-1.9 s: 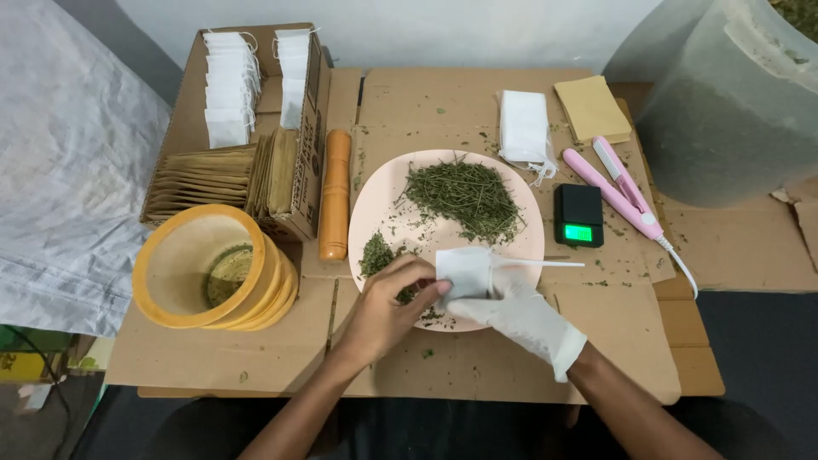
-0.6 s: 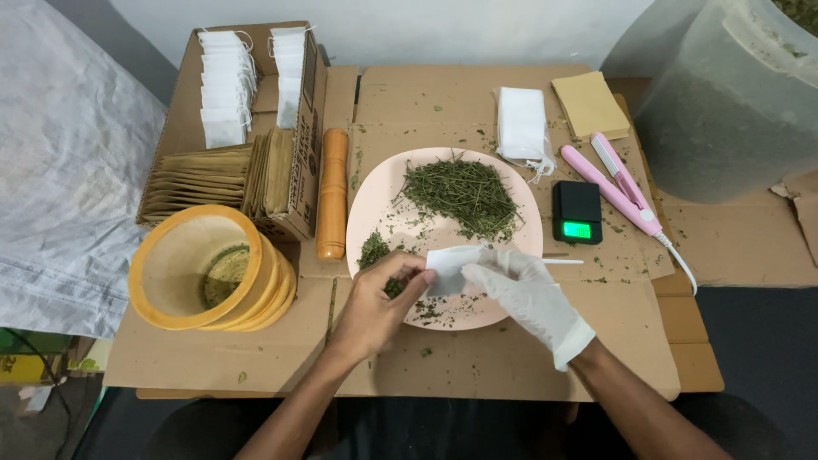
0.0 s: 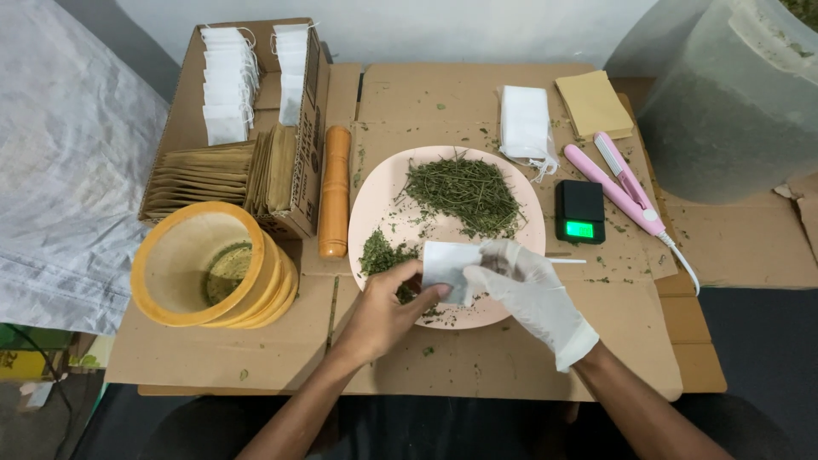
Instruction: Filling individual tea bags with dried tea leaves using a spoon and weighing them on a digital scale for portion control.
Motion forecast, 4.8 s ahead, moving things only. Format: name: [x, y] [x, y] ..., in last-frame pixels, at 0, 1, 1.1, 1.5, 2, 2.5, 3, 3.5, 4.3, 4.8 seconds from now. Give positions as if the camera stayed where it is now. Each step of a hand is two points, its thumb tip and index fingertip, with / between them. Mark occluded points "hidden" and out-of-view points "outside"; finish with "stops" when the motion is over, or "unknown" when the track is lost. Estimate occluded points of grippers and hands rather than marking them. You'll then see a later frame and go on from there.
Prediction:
filled white tea bag: [451, 271] [449, 264] [450, 264] [458, 259] [461, 267] [463, 269] [459, 267] [462, 290] [458, 294] [462, 278]
left hand: [447, 293]/[447, 281] [445, 288]/[436, 293] [446, 290]/[439, 289] [446, 285]/[441, 279] [442, 285]/[441, 283] [441, 285]/[445, 283] [437, 286]/[442, 288] [442, 298]/[444, 291] [440, 281]/[448, 280] [431, 278]/[437, 277]
right hand: [463, 271]/[466, 253] [468, 263]/[468, 244] [458, 274]/[459, 252] [444, 288]/[448, 258] [443, 296]/[444, 266] [448, 277]/[449, 261] [446, 287]/[451, 256] [470, 266]/[477, 253] [465, 271]/[467, 254] [476, 269]/[485, 246]

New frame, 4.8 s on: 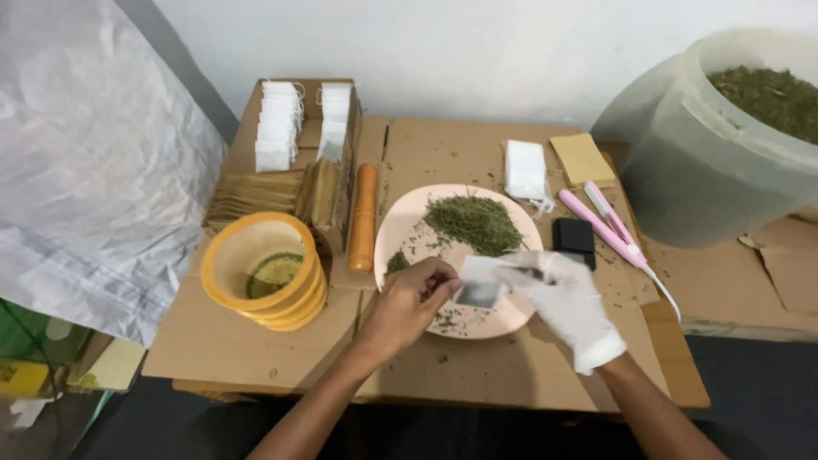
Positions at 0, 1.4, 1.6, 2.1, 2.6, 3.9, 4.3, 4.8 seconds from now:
filled white tea bag: [481, 282] [278, 163] [277, 159] [281, 160] [275, 154] stops
left hand: [455, 281]/[459, 282] [263, 184]/[274, 103] [262, 184]/[273, 103] [262, 183]/[271, 108] [273, 153]/[264, 107] [518, 184]/[518, 185] [515, 187]/[517, 188] [531, 194]/[538, 178]
right hand: [491, 278]/[499, 260] [282, 163]/[289, 153] [283, 148]/[285, 148] [291, 158]/[289, 137] [317, 114]/[302, 94] [533, 191]/[536, 180] [526, 190]/[535, 179] [561, 188]/[560, 179]

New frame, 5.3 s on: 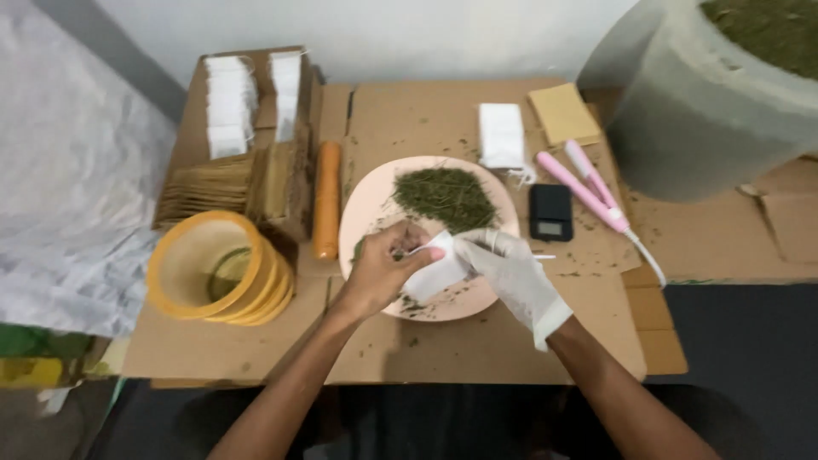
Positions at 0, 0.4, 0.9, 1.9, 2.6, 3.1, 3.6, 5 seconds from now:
white drawstring tea bag: [435, 268] [403, 285] [400, 279] [400, 272] [404, 270] [409, 273] [418, 281] [368, 250]
white plastic spoon: [539, 257] [539, 257] [539, 257] [539, 257] [539, 257] [539, 257] [539, 257] [476, 259]
left hand: [440, 255]/[428, 242] [423, 276]/[415, 269] [405, 264]/[409, 266] [401, 264]/[405, 266] [408, 269]/[408, 252] [403, 266]/[409, 264] [413, 273]/[420, 270] [387, 261]/[377, 221]
right hand: [453, 246]/[452, 237] [423, 272]/[418, 268] [422, 267]/[415, 260] [420, 273]/[408, 259] [428, 280]/[419, 264] [417, 297]/[412, 261] [411, 319]/[409, 298] [489, 263]/[486, 247]

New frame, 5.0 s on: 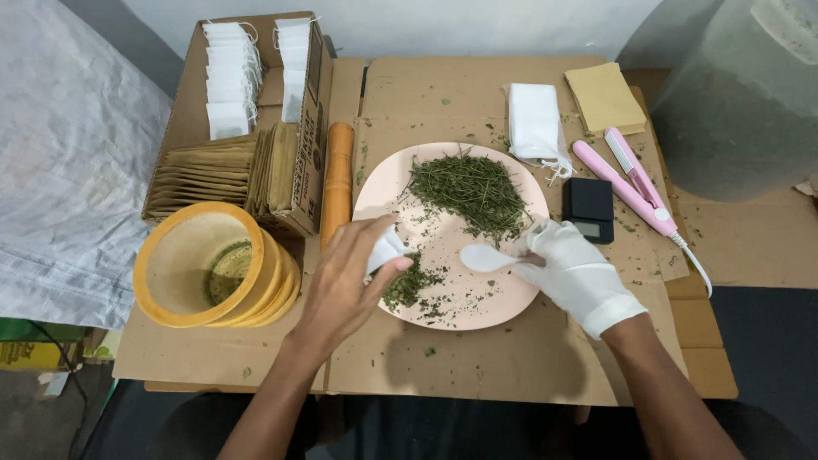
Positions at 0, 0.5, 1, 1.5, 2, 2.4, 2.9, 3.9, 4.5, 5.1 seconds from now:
white drawstring tea bag: [385, 249] [374, 249] [365, 248] [367, 248] [371, 250] [375, 253] stops
white plastic spoon: [504, 261] [475, 249] [456, 245] [410, 286] [438, 262] [450, 248] [440, 244] [442, 234] [437, 248] [451, 240]
left hand: [405, 263]/[395, 217] [398, 262]/[384, 215] [389, 253]/[378, 212] [390, 253]/[377, 211] [394, 257]/[381, 217] [399, 259]/[386, 218] stops
right hand: [516, 264]/[512, 246] [480, 269]/[484, 256] [469, 288]/[470, 235] [450, 287]/[439, 281] [474, 259]/[467, 252] [474, 255]/[470, 242] [466, 251]/[463, 246] [469, 248]/[463, 230] [468, 259]/[455, 244] [471, 248]/[461, 235]

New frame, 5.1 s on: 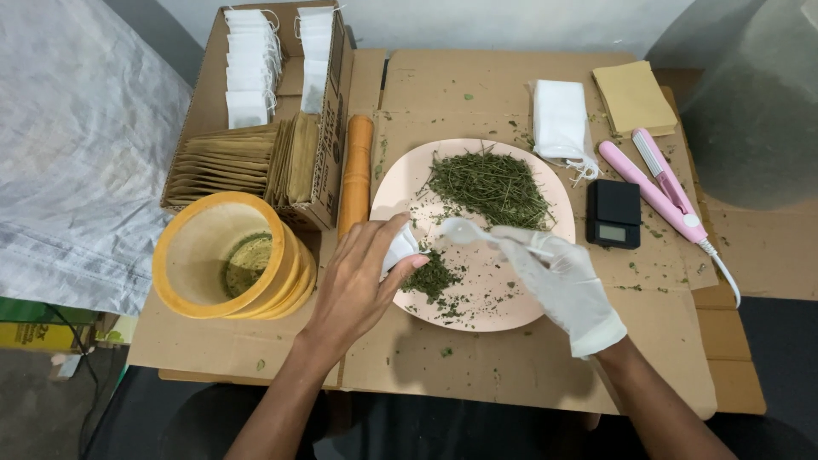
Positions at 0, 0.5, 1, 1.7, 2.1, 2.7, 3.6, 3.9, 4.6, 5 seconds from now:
white drawstring tea bag: [400, 248] [399, 248] [401, 249] [413, 255] [436, 266] [414, 252] [407, 247] [408, 248] [430, 259] [420, 253]
white plastic spoon: [491, 238] [496, 229] [479, 258] [513, 236] [487, 271] [517, 235] [490, 256] [506, 244] [490, 261] [485, 254]
left hand: [422, 261]/[407, 215] [422, 260]/[408, 215] [429, 263]/[410, 215] [440, 280]/[421, 224] [452, 294]/[440, 238] [437, 271]/[421, 220] [432, 268]/[412, 215] [434, 269]/[413, 215] [446, 284]/[430, 231] [439, 278]/[420, 221]
right hand: [492, 246]/[482, 232] [503, 239]/[495, 221] [490, 252]/[480, 249] [537, 227]/[523, 223] [483, 268]/[470, 264] [523, 234]/[517, 245] [501, 246]/[500, 245] [524, 230]/[515, 232] [501, 258]/[483, 258] [517, 273]/[499, 261]

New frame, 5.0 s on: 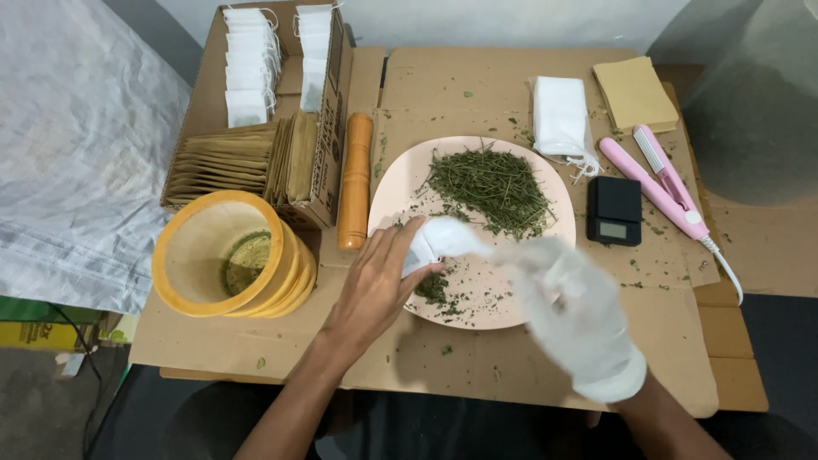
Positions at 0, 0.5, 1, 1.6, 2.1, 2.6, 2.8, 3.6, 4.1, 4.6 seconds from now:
white drawstring tea bag: [421, 250] [405, 242] stops
white plastic spoon: [486, 250] [489, 246] [489, 253] [488, 257] [494, 254] [500, 252] [492, 259] [510, 252] [515, 237] [493, 253]
left hand: [440, 275]/[421, 218] [425, 259]/[408, 206] stops
right hand: [517, 270]/[500, 257] [499, 242]/[491, 237] [499, 247]/[495, 238] [496, 250]/[490, 245] [504, 251]/[499, 242] [505, 245]/[500, 238] [508, 257]/[501, 247] [515, 250]/[508, 241] [515, 238]/[508, 230] [511, 250]/[503, 246]

